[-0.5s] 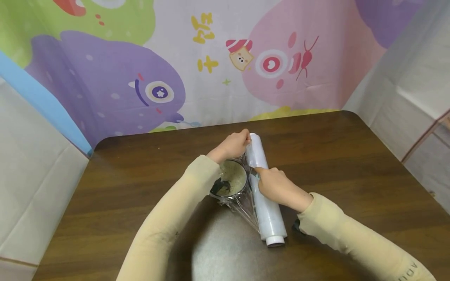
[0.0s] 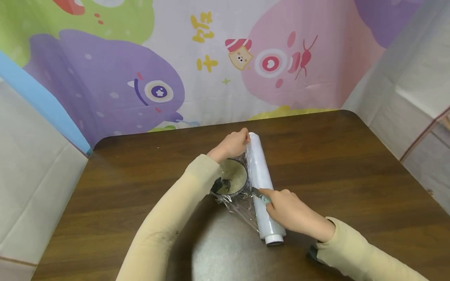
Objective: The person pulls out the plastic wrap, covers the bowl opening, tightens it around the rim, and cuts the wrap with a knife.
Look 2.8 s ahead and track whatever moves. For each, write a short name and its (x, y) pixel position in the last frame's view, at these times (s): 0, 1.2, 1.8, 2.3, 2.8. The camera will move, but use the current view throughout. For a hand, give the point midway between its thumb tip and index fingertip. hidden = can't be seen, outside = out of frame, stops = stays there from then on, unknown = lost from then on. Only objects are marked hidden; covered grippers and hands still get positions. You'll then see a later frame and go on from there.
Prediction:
folding knife with mint green handle: (264, 197) (262, 230) (273, 254) (280, 258) hidden
right hand: (259, 193) (261, 220) (270, 247) (276, 250) unknown

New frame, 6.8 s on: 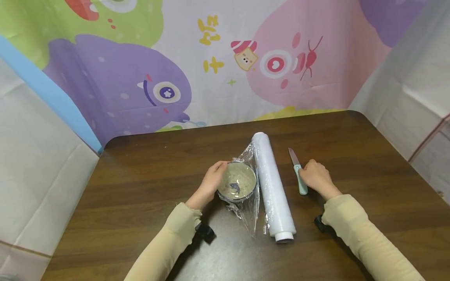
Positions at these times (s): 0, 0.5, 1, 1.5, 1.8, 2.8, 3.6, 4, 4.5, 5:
ceramic bowl with dark rim: (237, 182) (234, 183) (222, 190) stops
clear sheet of plastic wrap: (244, 192) (239, 192) (225, 194) stops
left hand: (227, 162) (226, 162) (227, 168) (212, 164) (213, 178) (220, 190) (215, 192) (211, 195) (209, 187) (208, 187)
right hand: (298, 169) (286, 160) (255, 169) (237, 167) (234, 169) (233, 187) (236, 186) (237, 178) (231, 191) (237, 198)

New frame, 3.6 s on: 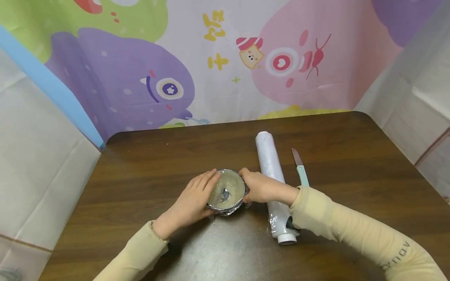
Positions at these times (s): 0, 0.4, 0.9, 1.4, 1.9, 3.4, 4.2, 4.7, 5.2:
left hand: (217, 191) (213, 194) (211, 186) (210, 186) (208, 187) (208, 189) (197, 178) (220, 162) (241, 162)
right hand: (238, 185) (240, 178) (233, 191) (239, 198) (241, 201) (235, 212) (246, 189) (283, 162) (296, 169)

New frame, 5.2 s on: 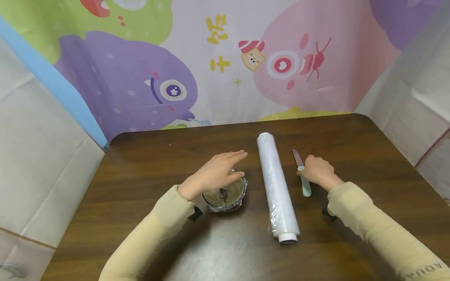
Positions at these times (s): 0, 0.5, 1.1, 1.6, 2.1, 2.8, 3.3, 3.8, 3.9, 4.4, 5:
folding knife with mint green handle: (302, 172) (303, 171) (284, 154) (263, 156) (258, 158) (254, 159) (252, 158) (256, 162) (256, 162) (249, 159) (253, 163)
left hand: (242, 162) (251, 159) (257, 149) (254, 155) (246, 157) (241, 155) (241, 155) (241, 153) (241, 153) (243, 151) (246, 155)
right hand: (297, 170) (298, 173) (281, 158) (260, 155) (256, 159) (251, 159) (249, 158) (249, 152) stops

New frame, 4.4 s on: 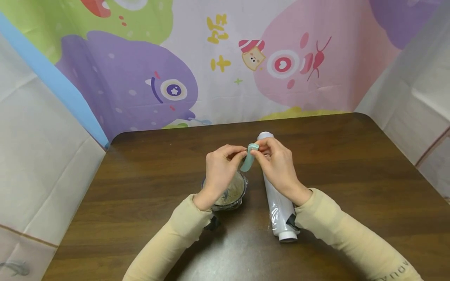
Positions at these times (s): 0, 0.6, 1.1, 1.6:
folding knife with mint green handle: (249, 158) (253, 162) (283, 160) (305, 173)
left hand: (243, 150) (246, 155) (235, 160) (224, 162)
right hand: (250, 149) (251, 150) (274, 143) (294, 156)

